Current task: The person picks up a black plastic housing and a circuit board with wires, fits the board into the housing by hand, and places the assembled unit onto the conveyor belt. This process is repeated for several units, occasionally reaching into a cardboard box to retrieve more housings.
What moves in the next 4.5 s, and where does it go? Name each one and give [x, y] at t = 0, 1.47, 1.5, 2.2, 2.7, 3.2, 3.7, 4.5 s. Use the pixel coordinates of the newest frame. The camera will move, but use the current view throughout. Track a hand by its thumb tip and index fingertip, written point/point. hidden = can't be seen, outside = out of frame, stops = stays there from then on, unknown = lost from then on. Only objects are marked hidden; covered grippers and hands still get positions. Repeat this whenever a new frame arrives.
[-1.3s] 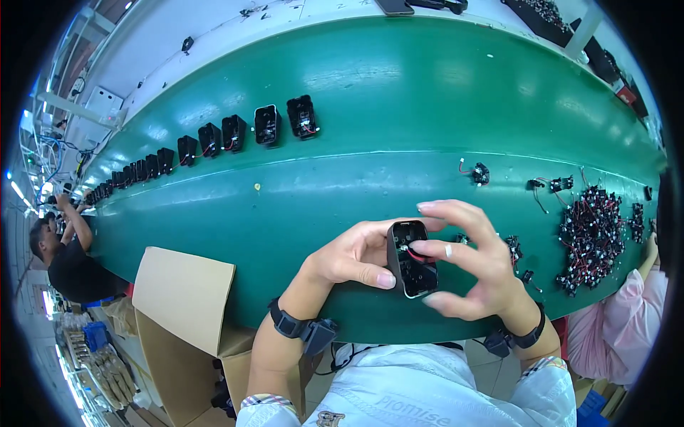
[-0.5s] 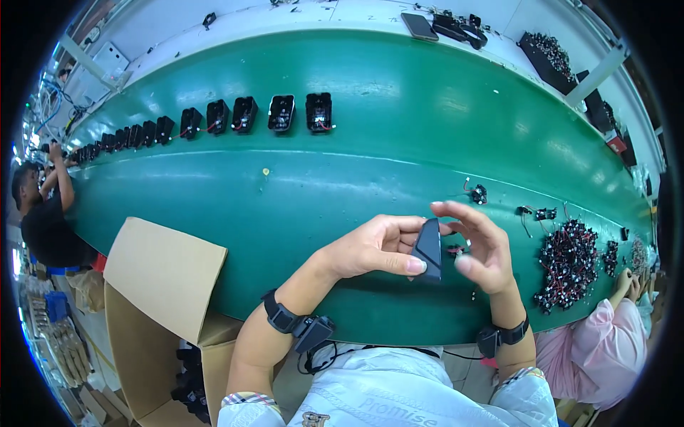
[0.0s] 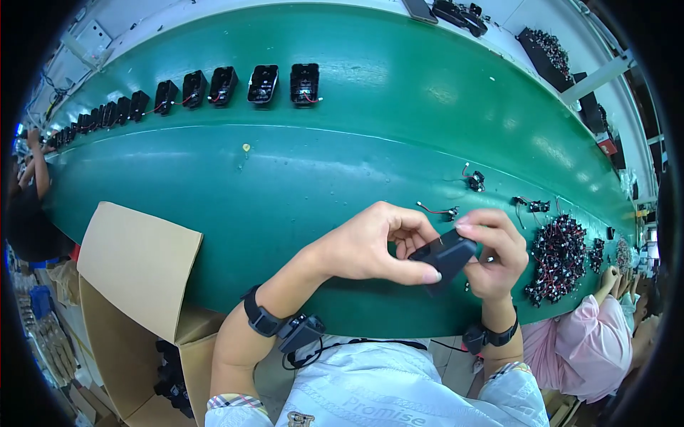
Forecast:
black plastic housing: [444, 259] [351, 87] [354, 88] [276, 83] stops
left hand: [428, 284]/[436, 254] [370, 158]/[368, 156] [372, 157]/[370, 156] [98, 319]/[103, 324] [196, 291]/[173, 273] [213, 285]/[186, 270] [217, 290]/[194, 276] [148, 331]/[133, 319]
right hand: [445, 253]/[456, 229] [347, 102]/[367, 125] [352, 102]/[372, 124] [419, 221]/[409, 190] [438, 243]/[433, 221] [436, 227]/[436, 218] [433, 221]/[433, 214] [435, 228]/[436, 223]

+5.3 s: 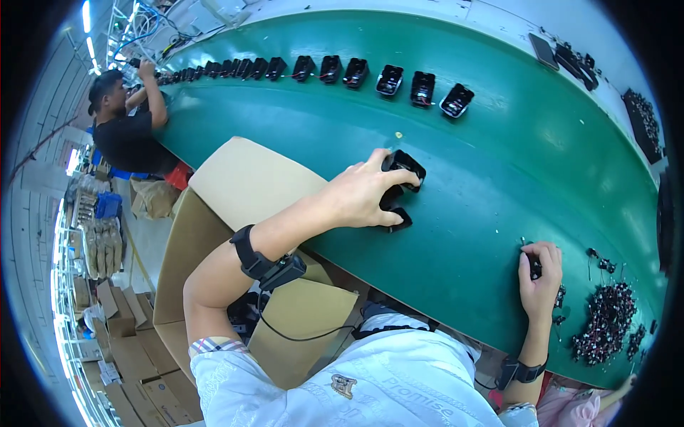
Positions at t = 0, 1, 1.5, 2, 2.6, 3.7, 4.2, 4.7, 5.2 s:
black plastic housing: [398, 219] [415, 217] [492, 298] [498, 334] [521, 240] [511, 231] [517, 236] [519, 232] [525, 230]
black plastic housing: [407, 169] [401, 183] [408, 184] stops
small circuit board with wires: hidden [530, 273] [530, 273] [527, 268] [549, 240] [532, 243] [534, 232] [509, 243] [514, 240]
left hand: [394, 224]/[415, 185] [374, 220]/[396, 198] [455, 272]/[467, 250] [487, 334]/[519, 309] [520, 230]/[528, 218] [533, 233]/[527, 230] [527, 218]/[530, 222] [520, 204]/[531, 210] [516, 198]/[531, 205]
right hand: [528, 256]/[531, 251] [545, 299]/[560, 274] [553, 289]/[564, 275] [528, 273]/[535, 264] [553, 237]/[551, 231] [533, 249]/[535, 241] [534, 241]/[539, 234] [509, 252]/[517, 246] [514, 253]/[520, 242]

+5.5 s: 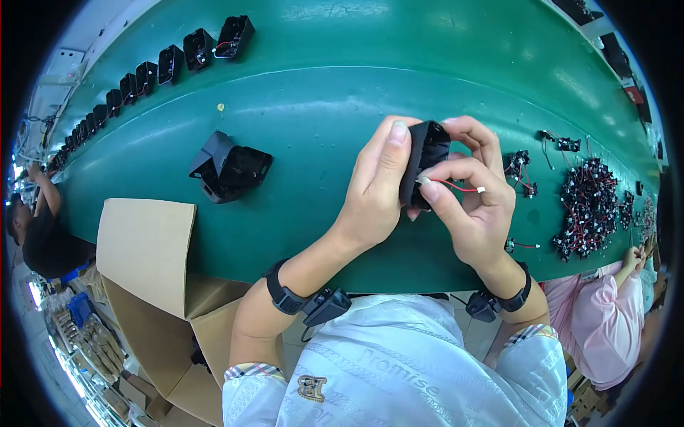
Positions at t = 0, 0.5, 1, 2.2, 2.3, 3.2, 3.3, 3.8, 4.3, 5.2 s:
black plastic housing: [424, 162] [436, 172] [431, 163] [287, 24] [263, 16] [240, 40] stops
black plastic housing: [249, 168] [249, 168] [249, 168] [249, 168] [249, 168] [235, 158] [245, 154] [387, 133] [420, 157] [425, 169]
small circuit board with wires: [468, 159] [468, 159] [468, 159] [468, 159] [468, 159] [457, 165] [456, 162] [444, 145] [444, 156] [436, 180]
left hand: [396, 122]/[434, 135] [395, 136]/[435, 128] [415, 128]/[427, 136] [410, 134]/[403, 135] [416, 137]/[407, 137] [237, 164]/[206, 135] [241, 157]/[211, 132] [395, 124]/[401, 96] [427, 187]/[433, 123] [432, 177]/[442, 135]
right hand: [424, 186]/[428, 176] [430, 194]/[435, 183] [432, 188]/[434, 174] [338, 58]/[344, 24] [297, 43]/[302, 14] [466, 194]/[456, 173] [461, 194]/[450, 176] [464, 172]/[464, 159] [459, 175]/[466, 164] [447, 190]/[458, 192]

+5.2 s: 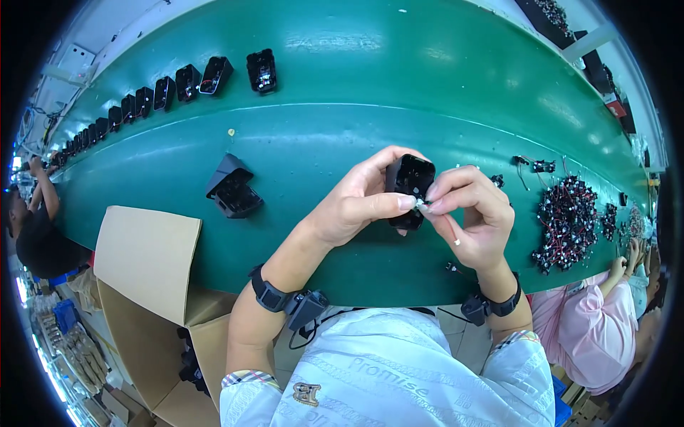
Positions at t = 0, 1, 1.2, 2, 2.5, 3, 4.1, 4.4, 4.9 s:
black plastic housing: [410, 190] [417, 186] [415, 182] [419, 185] [414, 183] [426, 183] [366, 269] [360, 275] [370, 257]
small circuit board with wires: [421, 203] [430, 204] [426, 202] [420, 205] [420, 197] [419, 202] [378, 281] [357, 273] hidden
left hand: [415, 195]/[425, 161] [428, 199]/[426, 163] [426, 189]/[425, 159] [419, 184]/[423, 158] [410, 173]/[418, 153] [414, 170]/[427, 148] [359, 279]/[378, 217] [327, 269]/[374, 214] [356, 260]/[357, 202]
right hand: [429, 208]/[437, 208] [433, 211]/[437, 203] [436, 209]/[441, 203] [431, 212]/[437, 197] [432, 203]/[438, 207] [432, 207]/[438, 192] [395, 294]/[382, 276] [381, 303]/[368, 273] [408, 284]/[397, 247]

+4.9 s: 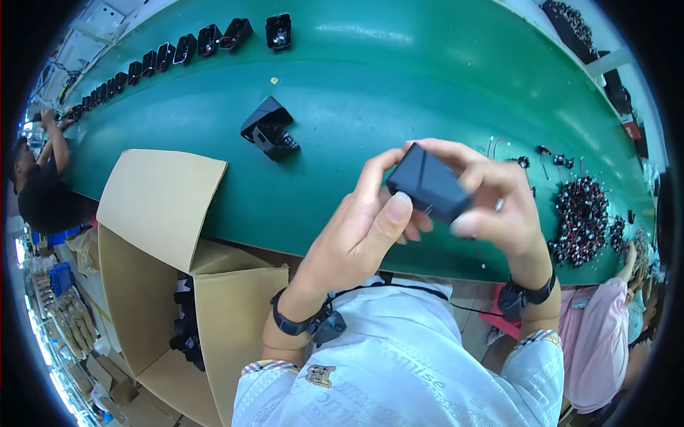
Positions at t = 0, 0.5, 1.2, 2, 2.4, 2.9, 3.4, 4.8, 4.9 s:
black plastic housing: [430, 185] [384, 120] [337, 28] [314, 22] stops
black plastic housing: [276, 142] [276, 142] [268, 151] [382, 196] [385, 196] [426, 199] [403, 208] [404, 218] [407, 217]
small circuit board with wires: hidden hidden hidden [484, 170] [499, 165] [463, 186] [433, 207] [409, 202] [411, 206]
left hand: [406, 198]/[402, 151] [307, 143]/[272, 110] [298, 150]/[258, 129] [390, 214]/[375, 159] [392, 214]/[377, 157] [425, 219]/[423, 162] [399, 229]/[409, 161] [389, 226]/[410, 169] [391, 223]/[410, 167]
right hand: [451, 232]/[441, 196] [447, 128]/[386, 118] [338, 49]/[346, 31] [475, 176]/[490, 164] [476, 156]/[489, 156] [467, 195]/[470, 162] [433, 218]/[449, 199] [416, 207]/[425, 200] [420, 207]/[429, 199]

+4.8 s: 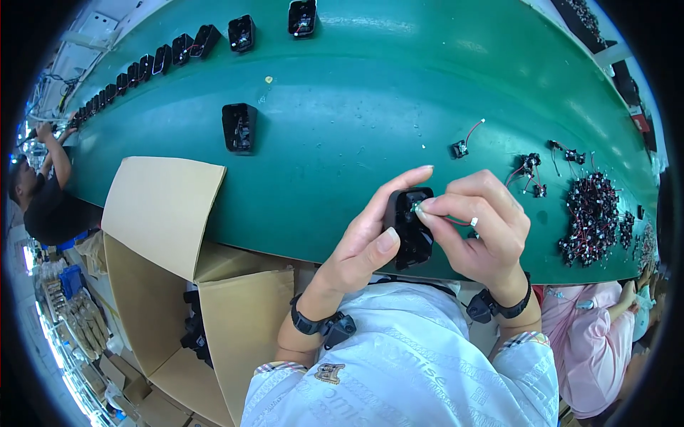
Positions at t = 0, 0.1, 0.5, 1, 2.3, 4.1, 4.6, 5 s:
black plastic housing: [410, 227] [413, 227] [399, 231] [399, 220] [408, 220] [333, 13] stops
black plastic housing: [238, 128] [238, 128] [238, 128] [238, 128] [238, 128] [312, 143] [401, 179] [407, 186]
small circuit board with wires: [417, 208] [418, 212] [420, 236] [431, 227] [414, 236] hidden hidden hidden
small circuit board with wires: [460, 148] [460, 148] [460, 148] [460, 148] [460, 148] [460, 148] [450, 150] [430, 153]
left hand: [395, 236]/[418, 171] [397, 233]/[418, 168] [380, 226]/[409, 176] [344, 190]/[405, 192] [383, 170]/[414, 208] [321, 154]/[296, 105] [410, 208]/[399, 138] [422, 216]/[405, 147]
right hand: [424, 212]/[433, 206] [428, 212]/[437, 206] [432, 231]/[438, 223] [430, 237]/[438, 230] [420, 239]/[419, 220] [484, 119]/[500, 116] [460, 159]/[465, 147] [453, 159]/[445, 141]

